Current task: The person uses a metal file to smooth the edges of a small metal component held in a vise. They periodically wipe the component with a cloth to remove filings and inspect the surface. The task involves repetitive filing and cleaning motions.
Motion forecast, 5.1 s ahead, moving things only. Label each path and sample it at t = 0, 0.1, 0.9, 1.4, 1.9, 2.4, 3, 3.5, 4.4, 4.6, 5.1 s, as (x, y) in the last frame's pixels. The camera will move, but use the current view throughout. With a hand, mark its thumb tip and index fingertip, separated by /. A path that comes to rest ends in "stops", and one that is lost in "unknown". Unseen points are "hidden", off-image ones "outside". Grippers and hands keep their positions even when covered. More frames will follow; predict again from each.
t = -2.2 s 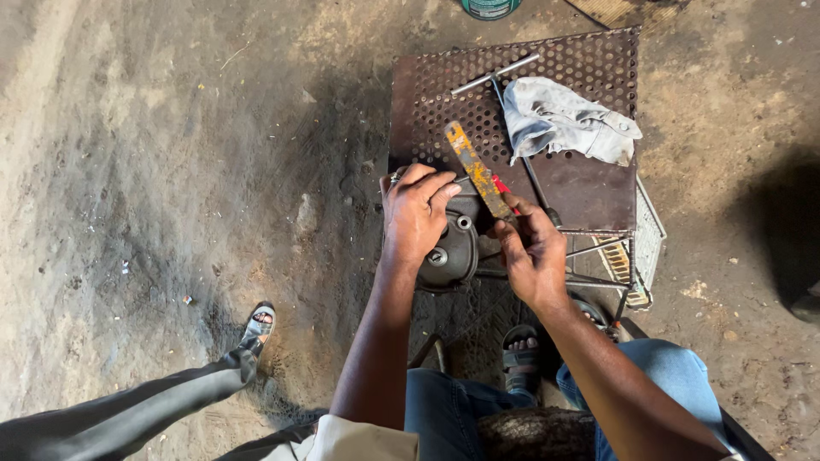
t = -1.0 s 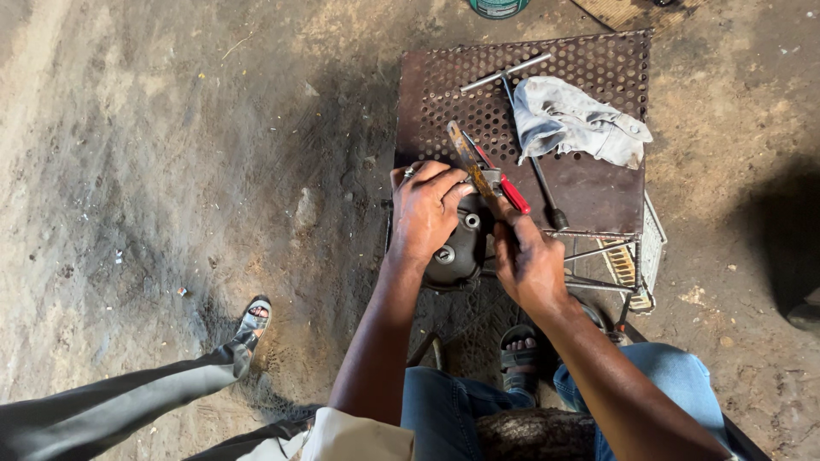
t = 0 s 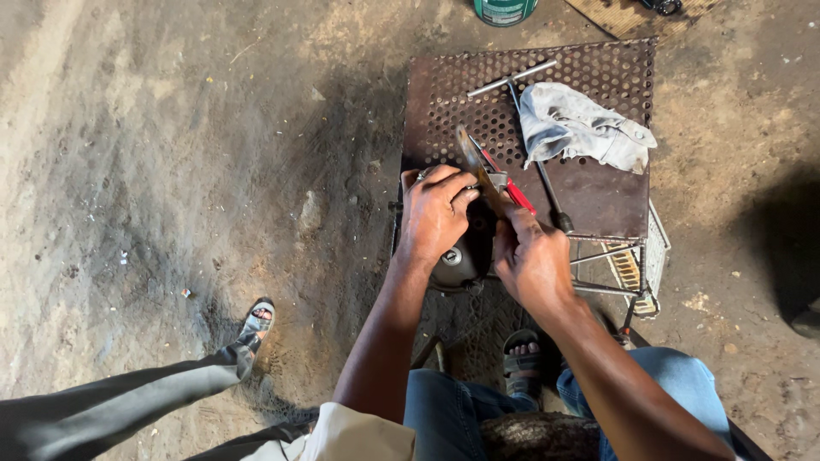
flat metal blade with worn yellow paint: (480, 173) (483, 177) (483, 179) (476, 167) (509, 143) (485, 167) (477, 162) (475, 161) (482, 171) (477, 166) (519, 135)
right hand: (506, 235)/(504, 205) (511, 232)/(506, 205) (509, 233)/(501, 199) (504, 231)/(502, 203) (541, 205)/(542, 184) (516, 220)/(516, 190) (506, 225)/(505, 196) (501, 237)/(499, 199) (500, 226)/(498, 198) (499, 231)/(499, 194) (538, 196)/(542, 185)

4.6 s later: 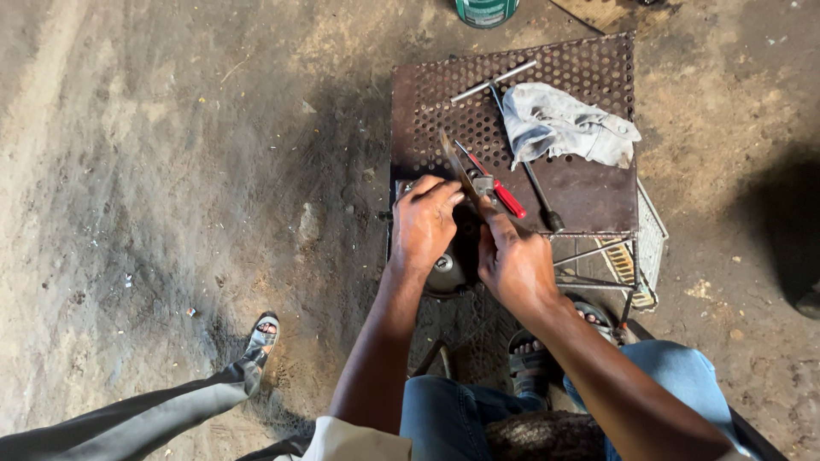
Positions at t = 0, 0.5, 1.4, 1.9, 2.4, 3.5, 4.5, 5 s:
flat metal blade with worn yellow paint: (461, 173) (501, 140) (461, 174) (464, 175) (476, 166) (459, 172) stops
right hand: (487, 236)/(484, 200) (524, 200)/(527, 188) (494, 228)/(493, 197) (497, 224)/(496, 198) (515, 225)/(511, 185) (496, 230)/(490, 198) (494, 231)/(490, 193) (491, 239)/(486, 196)

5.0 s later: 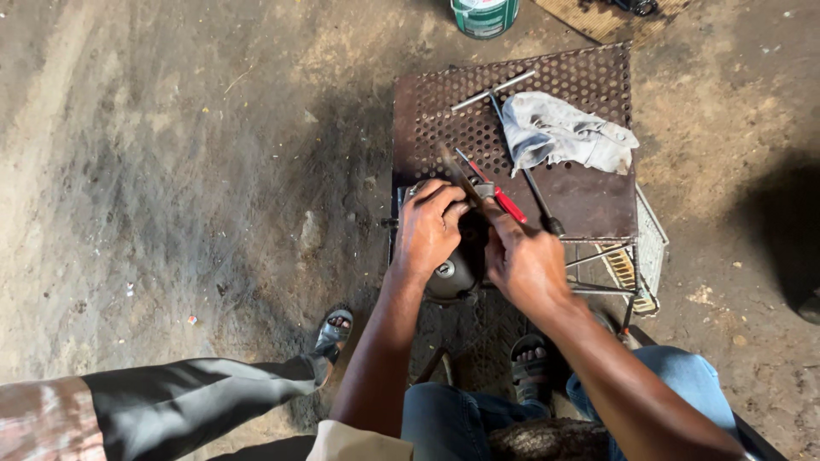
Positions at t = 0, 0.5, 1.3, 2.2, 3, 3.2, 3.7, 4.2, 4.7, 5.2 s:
flat metal blade with worn yellow paint: (464, 181) (457, 175) (468, 177) (463, 181) (466, 181) (463, 175) (469, 186) (459, 173) (477, 168) (462, 178)
right hand: (495, 245)/(489, 203) (496, 236)/(491, 201) (504, 228)/(502, 198) (502, 234)/(494, 201) (501, 239)/(495, 208) (496, 239)/(496, 203) (501, 246)/(494, 210) (492, 231)/(488, 210) (516, 221)/(512, 193) (500, 233)/(498, 210)

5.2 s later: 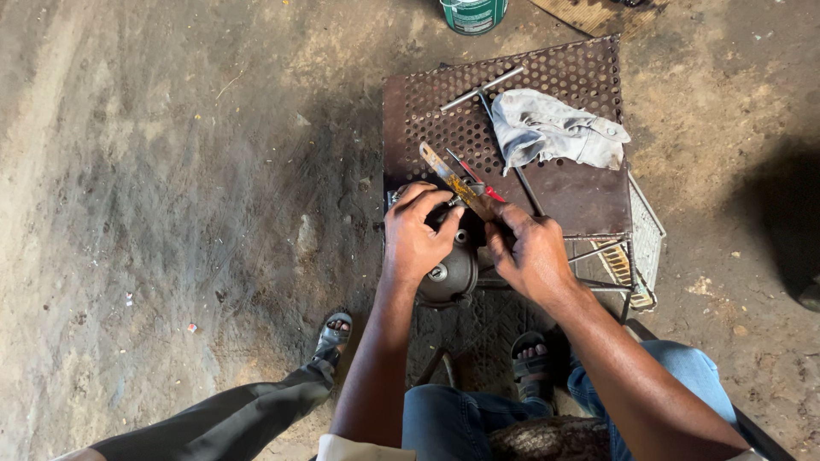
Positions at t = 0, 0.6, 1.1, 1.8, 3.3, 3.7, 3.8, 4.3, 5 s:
flat metal blade with worn yellow paint: (455, 181) (456, 181) (455, 184) (449, 176) (455, 187) (455, 182) (467, 197) (485, 185) (473, 198)
right hand: (495, 235)/(492, 212) (495, 235)/(492, 212) (496, 235)/(493, 212) (483, 230)/(478, 196) (494, 237)/(499, 220) (494, 248)/(496, 218) (517, 258)/(514, 229) (543, 235)/(529, 210) (522, 240)/(520, 215)

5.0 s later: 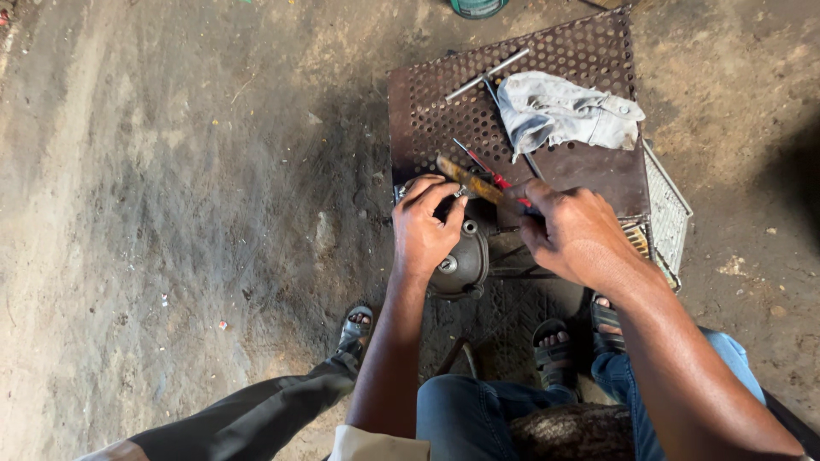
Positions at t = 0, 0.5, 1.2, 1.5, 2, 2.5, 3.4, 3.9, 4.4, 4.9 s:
right hand: (529, 225)/(525, 199) (528, 225)/(521, 196) (528, 225)/(529, 205) (526, 225)/(527, 205) (525, 227)/(520, 200) (524, 226)/(517, 198) (517, 230)/(496, 192) (517, 226)/(496, 193) (516, 229)/(495, 194) (499, 232)/(488, 191)

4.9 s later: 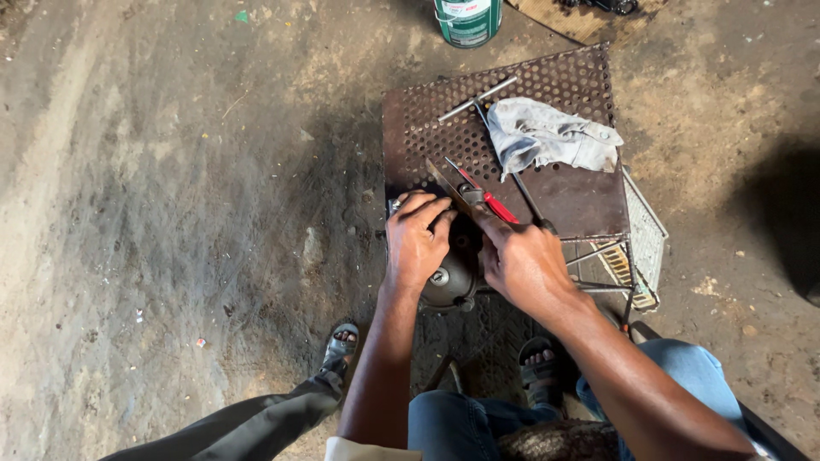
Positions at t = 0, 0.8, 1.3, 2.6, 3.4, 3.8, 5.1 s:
flat metal blade with worn yellow paint: (455, 193) (449, 185) (468, 170) (455, 188) (452, 190) (451, 192) (443, 185)
right hand: (488, 249)/(477, 209) (488, 236)/(479, 209) (510, 221)/(505, 191) (498, 234)/(493, 213) (495, 236)/(489, 214) (492, 239)/(484, 217) (483, 239)/(472, 207)

